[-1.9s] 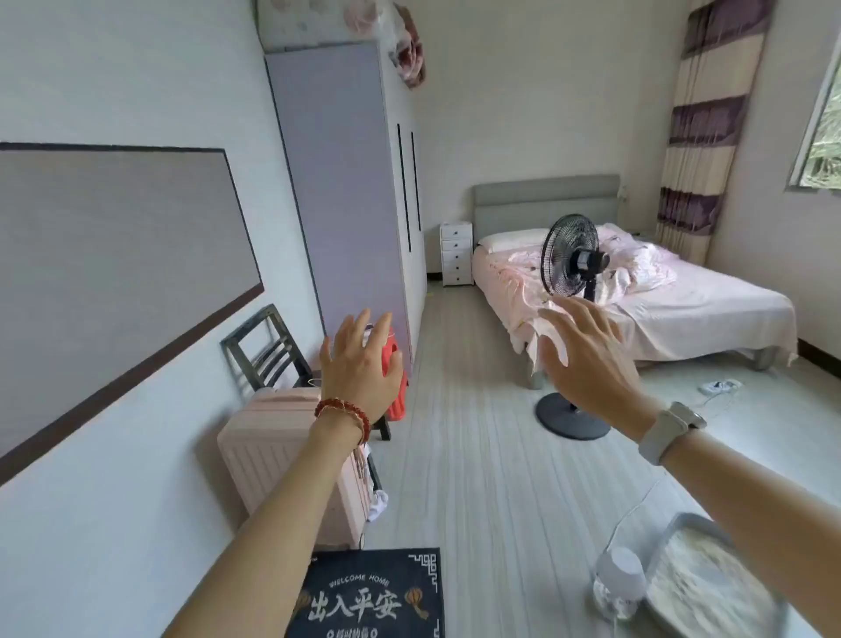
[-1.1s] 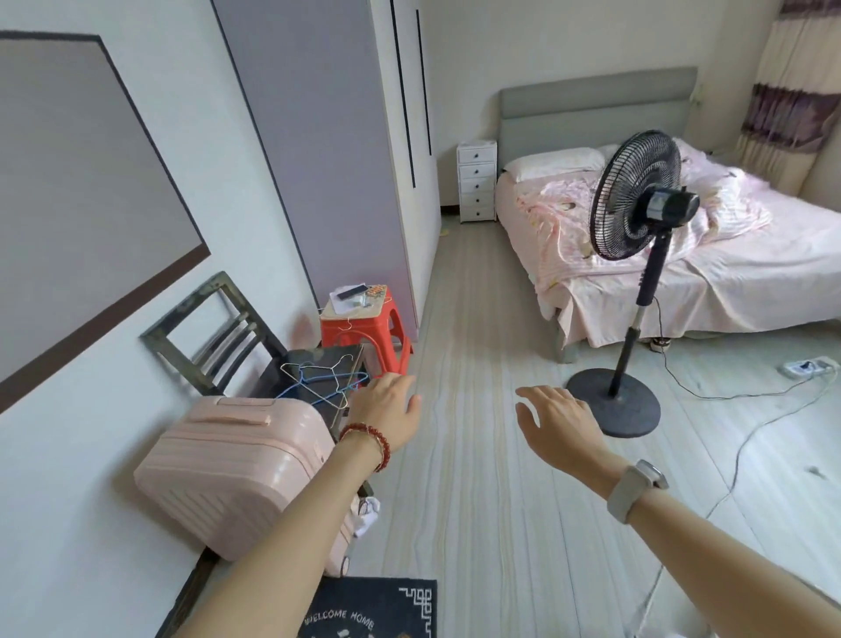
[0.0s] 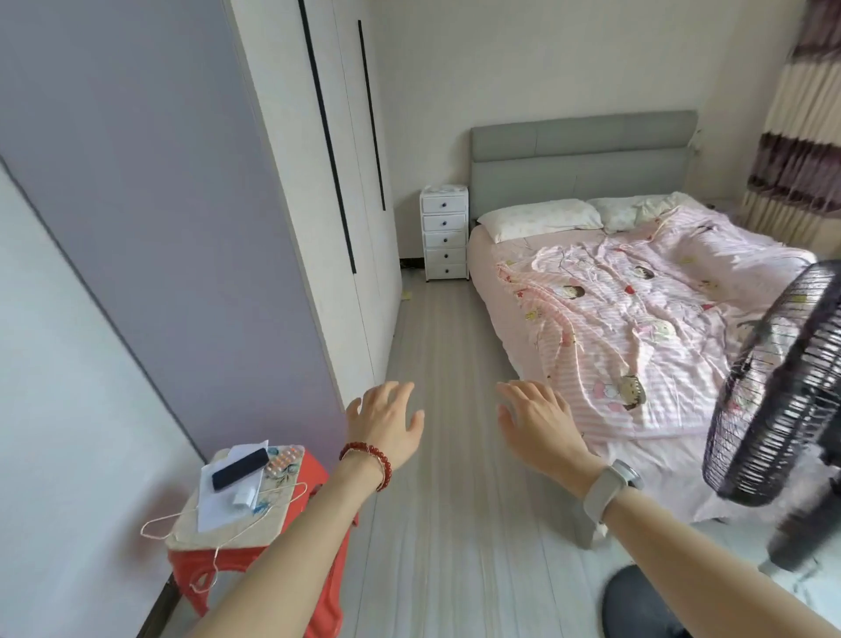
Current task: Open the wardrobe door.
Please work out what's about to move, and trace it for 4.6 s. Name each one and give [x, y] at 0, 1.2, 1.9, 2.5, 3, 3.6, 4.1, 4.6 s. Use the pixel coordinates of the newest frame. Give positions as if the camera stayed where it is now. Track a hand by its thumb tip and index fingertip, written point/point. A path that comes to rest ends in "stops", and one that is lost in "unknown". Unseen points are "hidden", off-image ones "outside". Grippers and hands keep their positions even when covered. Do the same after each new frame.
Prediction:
wardrobe door with long black handle: [313, 217] [313, 217] [313, 217] [267, 156] [324, 159] [387, 187] [394, 192] [394, 157]
left hand: [416, 408]/[410, 382] [406, 201]/[404, 197] [354, 142]/[345, 141] [329, 152]/[333, 158] [370, 153]/[382, 153] [444, 160]/[437, 154] [464, 169]/[464, 155] [375, 187]/[367, 185]
right hand: [500, 404]/[495, 383] [442, 206]/[439, 206] [365, 162]/[356, 154] [331, 162]/[325, 141] [375, 175]/[365, 177] [445, 200]/[429, 185] [440, 216]/[429, 209] [376, 179]/[362, 173]

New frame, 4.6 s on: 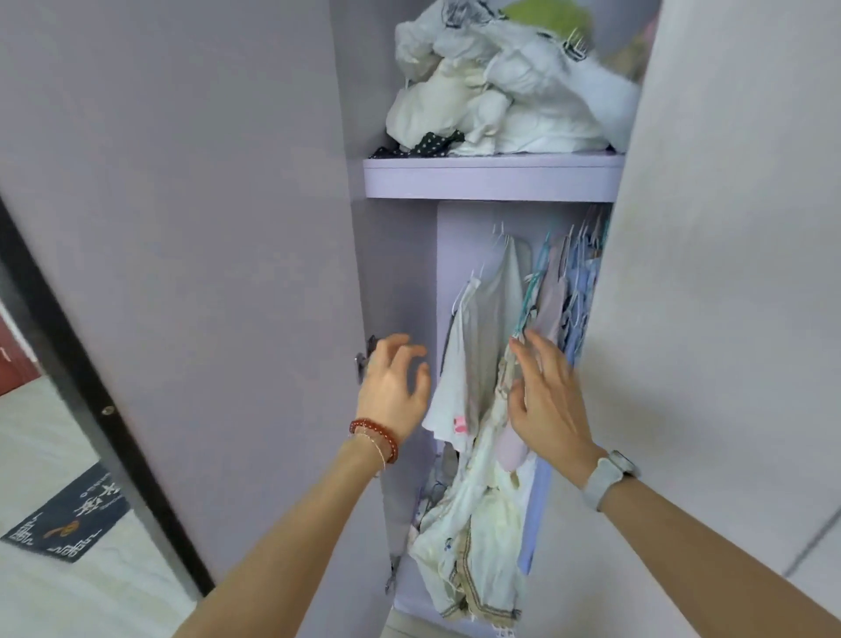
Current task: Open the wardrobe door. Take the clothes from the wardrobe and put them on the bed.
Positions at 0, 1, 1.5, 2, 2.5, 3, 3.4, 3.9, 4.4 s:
plain wardrobe door without handle: [716, 329] [792, 352] outside outside outside stops
black top on white hanger: hidden hidden [781, 344] [781, 344] [781, 344] [781, 344] [770, 337] [733, 327] [770, 371]
left hand: [419, 366]/[421, 352] [665, 406]/[669, 323] outside outside [801, 464]/outside [747, 331]/[765, 312] [754, 339]/[741, 320] [704, 341]/[686, 319] [744, 318]/[756, 285]
right hand: [524, 380]/[515, 346] [677, 449]/[715, 406] outside outside outside [810, 369]/[813, 354] [795, 333]/[800, 324] [769, 296]/[774, 303] [822, 381]/[822, 372]

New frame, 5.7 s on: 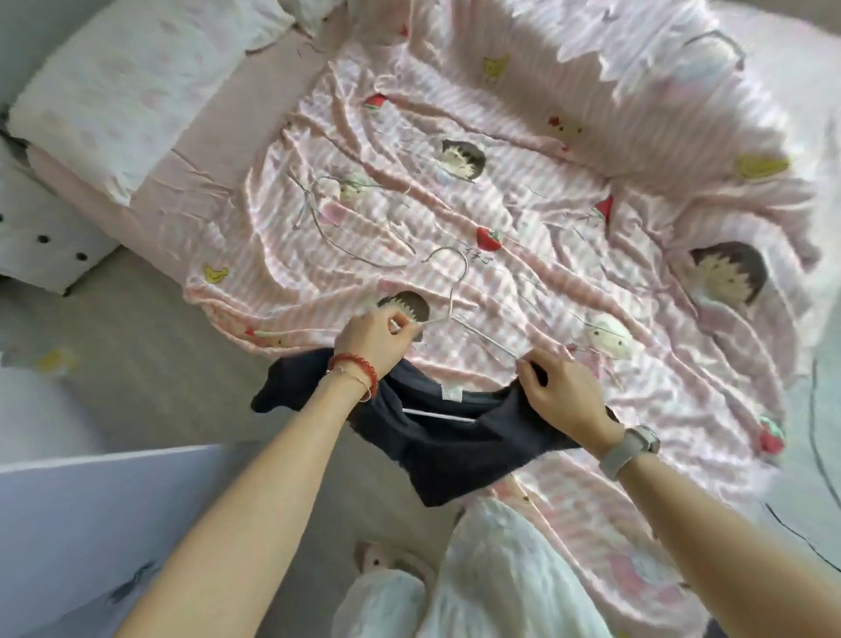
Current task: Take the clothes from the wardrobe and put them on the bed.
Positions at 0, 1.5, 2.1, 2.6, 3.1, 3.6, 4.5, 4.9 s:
black top on white hanger: [440, 441] [544, 348] stops
light blue lettered sweater on purple hanger: outside outside outside outside outside hidden outside [119, 457]
left hand: [420, 320]/[408, 331] [251, 298]/[235, 265] outside unknown
right hand: [520, 357]/[518, 367] [346, 231]/[337, 195] outside unknown

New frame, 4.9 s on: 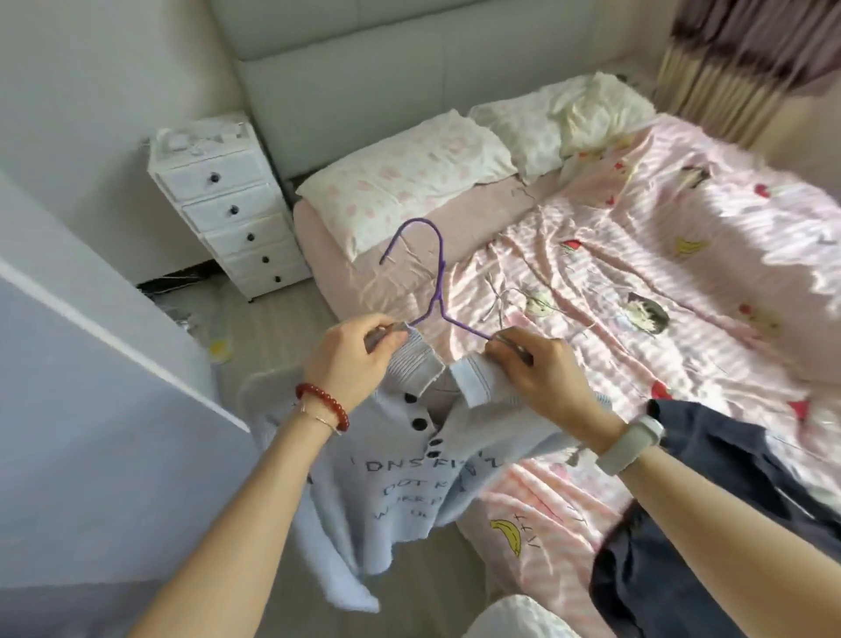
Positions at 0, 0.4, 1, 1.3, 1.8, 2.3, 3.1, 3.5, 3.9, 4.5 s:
light blue lettered sweater on purple hanger: [407, 467] [584, 394] [605, 380] stops
grey printed T-shirt on white hanger: outside outside outside outside outside outside outside outside outside [30, 605]
left hand: [402, 332]/[400, 329] [613, 306]/[612, 288] [599, 418]/[599, 393] [590, 392]/[590, 375] [378, 388]/[371, 364] outside outside unknown
right hand: [492, 344]/[490, 350] [694, 325]/[689, 341] [702, 366]/[710, 357] [666, 365]/[674, 350] [457, 355]/[446, 340] outside outside outside outside outside

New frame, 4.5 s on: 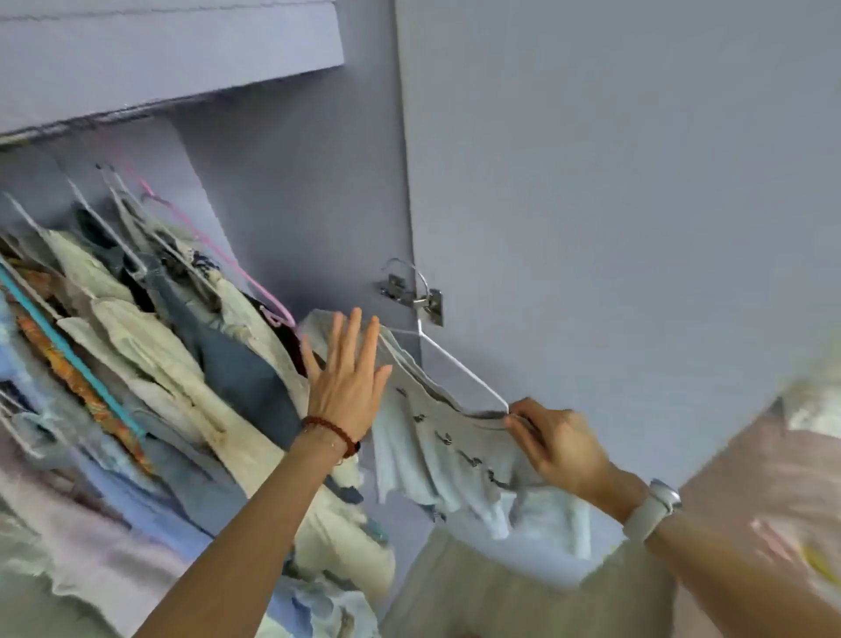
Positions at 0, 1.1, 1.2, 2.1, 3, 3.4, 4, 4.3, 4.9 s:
grey printed T-shirt on white hanger: [453, 460] outside outside outside hidden hidden hidden hidden hidden
black trousers on pink hanger: [286, 339] [286, 339] [286, 339] [286, 339] [286, 339] [286, 339] [305, 357] [285, 330] [395, 413]

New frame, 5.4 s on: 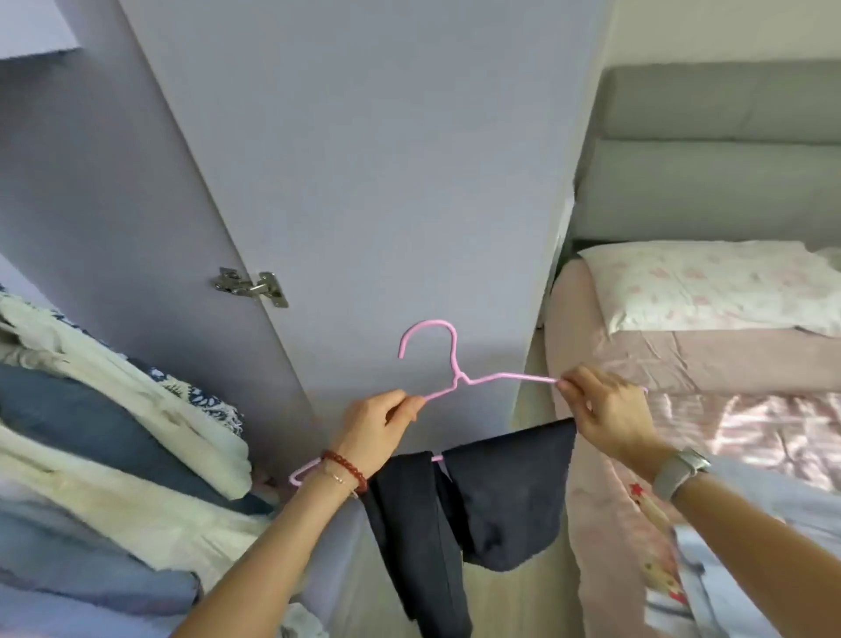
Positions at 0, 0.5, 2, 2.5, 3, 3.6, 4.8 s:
black trousers on pink hanger: [460, 506] [647, 536] [767, 449] [777, 439] [777, 439] hidden hidden
left hand: [417, 399]/[411, 425] [730, 395]/[686, 415] [796, 469]/[797, 447] [769, 414]/[768, 395] [608, 468]/[602, 442] [118, 499]/[88, 453] outside
right hand: [561, 376]/[564, 389] [787, 391]/[774, 400] outside outside [659, 460]/[643, 446] [281, 427]/[262, 406] outside

